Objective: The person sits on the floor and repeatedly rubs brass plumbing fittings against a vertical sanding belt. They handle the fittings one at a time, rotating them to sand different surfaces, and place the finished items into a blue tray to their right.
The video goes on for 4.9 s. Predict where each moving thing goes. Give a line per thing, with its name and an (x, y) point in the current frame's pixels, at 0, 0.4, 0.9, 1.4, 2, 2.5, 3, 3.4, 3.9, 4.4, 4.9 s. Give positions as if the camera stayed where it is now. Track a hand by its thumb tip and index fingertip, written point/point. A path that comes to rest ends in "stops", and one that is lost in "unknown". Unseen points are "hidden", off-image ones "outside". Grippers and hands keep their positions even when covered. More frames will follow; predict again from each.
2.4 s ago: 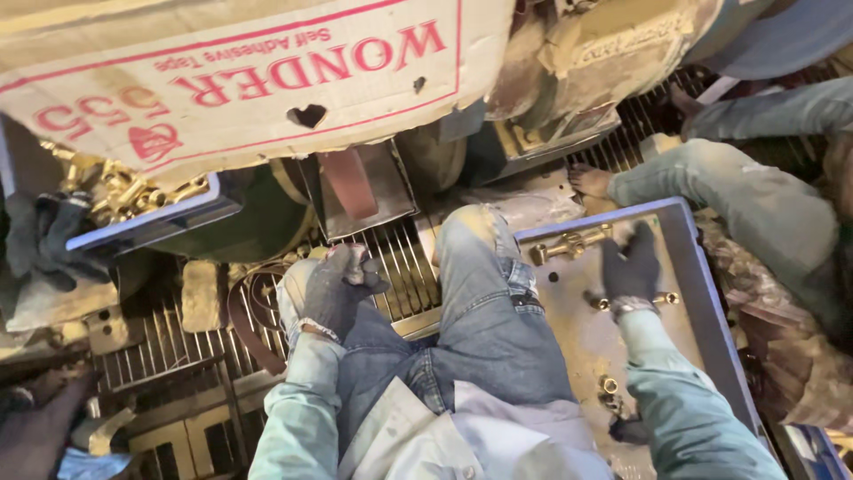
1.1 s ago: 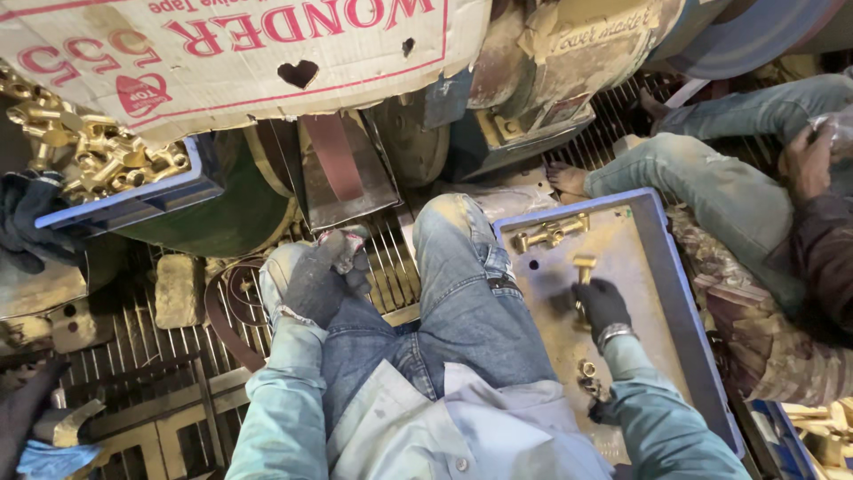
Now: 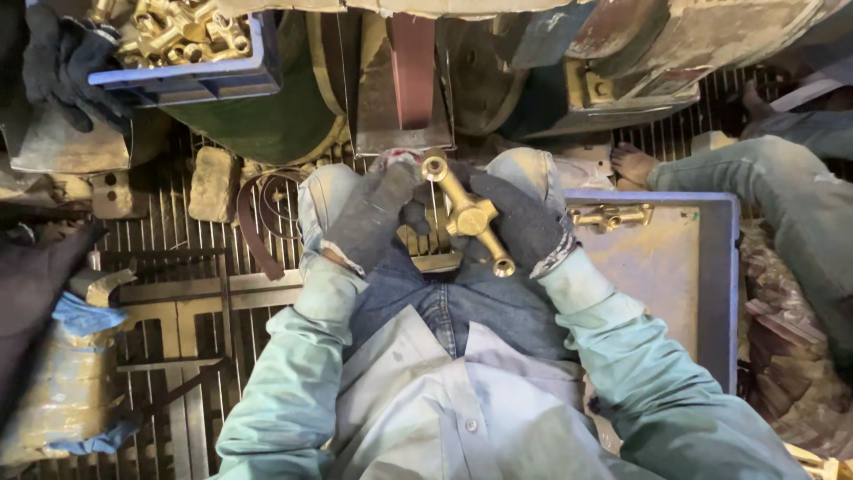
cross-shaped brass fitting: (471, 217) (471, 171) (434, 142) (437, 132) (435, 125) (437, 132) (445, 131) (443, 128) (412, 136) (407, 120) (399, 135)
left hand: (401, 168)/(424, 179) (410, 183)/(437, 197) (377, 156)/(384, 151) (386, 132)/(395, 143) (379, 124)/(397, 135) (397, 137)/(417, 144) (423, 140)/(441, 145) (415, 132)/(430, 145) (371, 146)/(378, 148) (379, 133)/(376, 139) (404, 129)/(382, 130)
right hand: (485, 180)/(449, 184) (468, 184)/(463, 143) (492, 144)/(475, 132) (489, 133)/(476, 131) (485, 131)/(475, 133) (481, 136)/(481, 136) (460, 131)/(476, 127) (481, 123)/(483, 124) (470, 133)/(463, 132) (457, 125)/(443, 126) (404, 172)/(416, 167)

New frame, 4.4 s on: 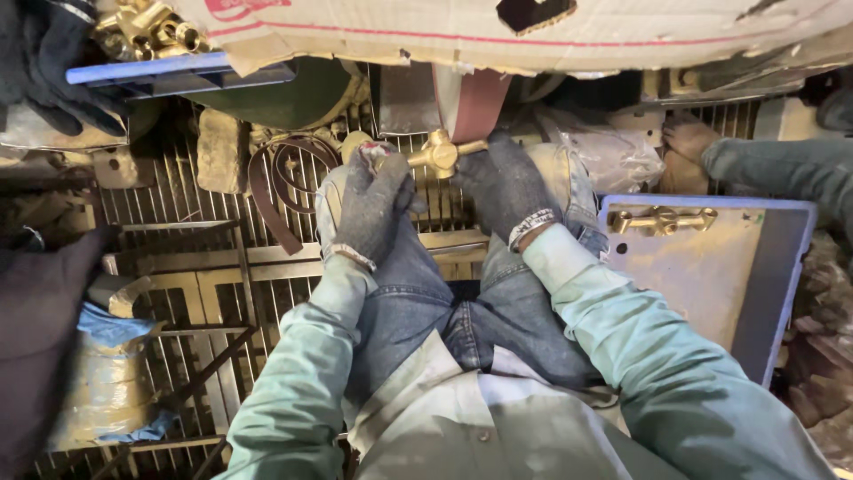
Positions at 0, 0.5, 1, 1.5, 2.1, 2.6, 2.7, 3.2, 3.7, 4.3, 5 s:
cross-shaped brass fitting: (441, 155) (425, 166) (465, 176) (463, 156) (470, 143) (476, 145) (478, 145) (486, 148) (457, 178) (433, 154) (426, 154)
left hand: (404, 157)/(399, 160) (436, 158)/(407, 153) (401, 152)/(420, 170) (429, 143)/(437, 148) (403, 120)/(420, 137) (422, 131)/(430, 135) (414, 126)/(428, 136) (424, 138)/(421, 130) (406, 180)/(400, 154) (389, 154)/(383, 148) (372, 133)/(376, 147)
right hand: (497, 136)/(478, 133) (427, 180)/(441, 171) (523, 169)/(508, 171) (512, 154)/(513, 153) (523, 116)/(506, 131) (507, 165)/(512, 140) (506, 170)/(511, 140) (534, 144)/(525, 144) (522, 147)/(494, 151) (454, 183)/(465, 159) (474, 160)/(460, 160)

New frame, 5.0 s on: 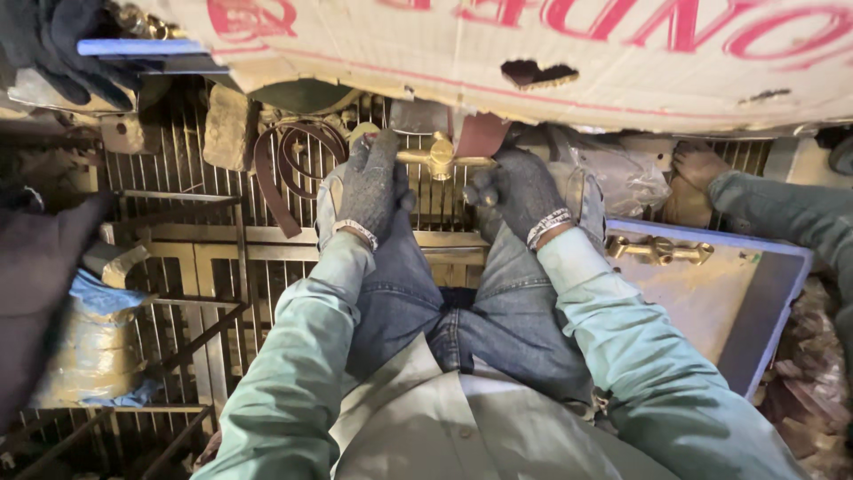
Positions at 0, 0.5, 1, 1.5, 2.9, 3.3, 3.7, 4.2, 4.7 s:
cross-shaped brass fitting: (441, 157) (440, 157) (453, 160) (516, 246) (483, 146) (488, 143) (491, 133) (508, 146) (471, 171)
left hand: (390, 132)/(392, 146) (389, 125)/(398, 151) (386, 139)/(405, 144) (421, 232)/(435, 215) (427, 116)/(441, 130) (423, 114)/(437, 131) (421, 101)/(442, 129) (447, 146)/(432, 115) (417, 166)/(415, 150)
right hand: (488, 168)/(474, 166) (493, 187)/(484, 186) (514, 154)/(503, 152) (487, 285)/(489, 259) (536, 138)/(528, 139) (534, 158)/(536, 122) (517, 173)/(525, 150) (538, 166)/(552, 136) (537, 146)/(511, 158)

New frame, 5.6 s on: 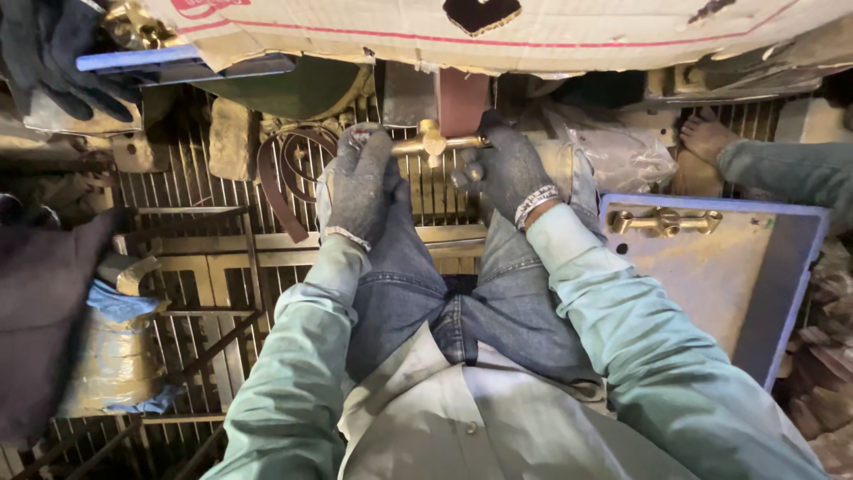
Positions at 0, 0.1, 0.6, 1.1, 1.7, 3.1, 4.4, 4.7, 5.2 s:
cross-shaped brass fitting: (433, 143) (431, 141) (426, 138) (428, 149) (496, 188) (479, 139) (450, 140) stops
left hand: (385, 138)/(384, 135) (380, 132)/(381, 133) (376, 115)/(384, 141) (361, 128)/(381, 134) (462, 223)/(459, 185) (464, 147)/(463, 147) (392, 111)/(407, 134) (391, 109)/(400, 134) (400, 122)/(410, 135)
right hand: (468, 159)/(462, 148) (474, 168)/(466, 154) (477, 166)/(472, 157) (486, 146)/(485, 137) (486, 224)/(506, 162) (491, 156)/(488, 133) (487, 132)/(489, 141) stops

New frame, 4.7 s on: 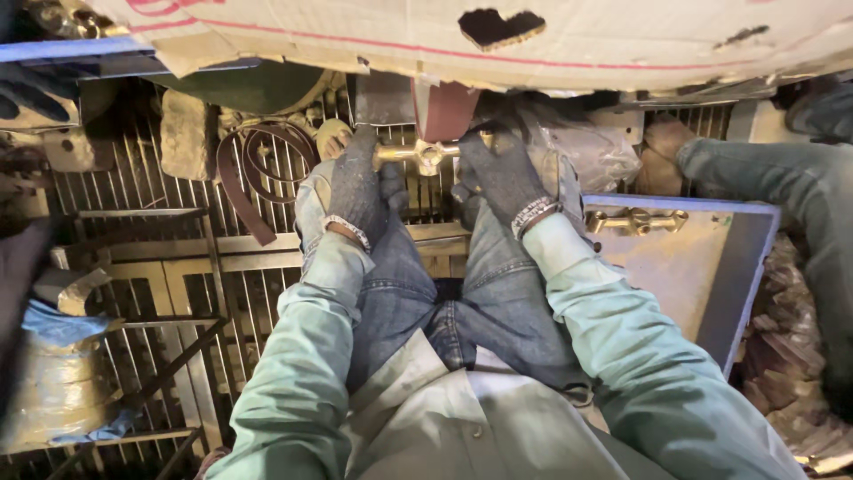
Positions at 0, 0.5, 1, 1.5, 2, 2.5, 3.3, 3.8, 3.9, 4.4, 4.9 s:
cross-shaped brass fitting: (428, 156) (434, 159) (440, 161) (432, 159) (430, 163) (139, 66) hidden hidden hidden hidden hidden
cross-shaped brass fitting: (637, 221) (637, 221) (637, 221) (637, 221) (637, 221) (637, 221) (637, 221) (626, 226) (626, 229) (681, 226) (444, 264)
left hand: (368, 125)/(378, 150) (378, 139)/(389, 152) (377, 132)/(391, 149) (372, 128)/(381, 151) (372, 134)/(385, 153) (138, 99)/(176, 102) (402, 202)/(420, 217) (415, 198)/(427, 215) (413, 200)/(432, 213) (468, 250)/(467, 241) (366, 278)/(383, 269)
right hand: (468, 145)/(467, 156) (471, 149)/(470, 157) (474, 151)/(474, 161) (469, 148)/(471, 166) (461, 147)/(466, 156) (448, 215)/(450, 196) (718, 230)/(736, 225) (642, 212)/(629, 212) (640, 220)/(627, 217) (700, 251)/(685, 216) (509, 275)/(497, 213)

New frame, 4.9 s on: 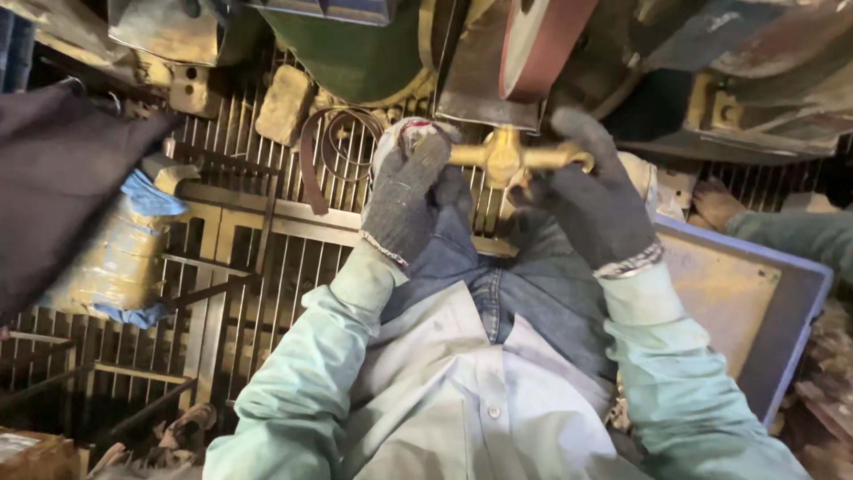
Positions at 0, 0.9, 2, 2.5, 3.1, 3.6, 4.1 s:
cross-shaped brass fitting: (504, 157) (515, 115) (529, 130) (522, 119) (493, 113) (480, 115) (483, 124)
left hand: (440, 137)/(453, 142) (463, 83)/(472, 107) (492, 125)/(500, 131) (485, 122)/(495, 130) (450, 98)/(454, 105) (471, 107)/(459, 108) (474, 110)/(462, 117)
right hand: (562, 171)/(558, 124) (566, 114)/(557, 121) (549, 118)/(568, 111) (562, 103)/(565, 105) (549, 112)/(534, 116) (474, 148)/(488, 146) (500, 131)/(491, 136)

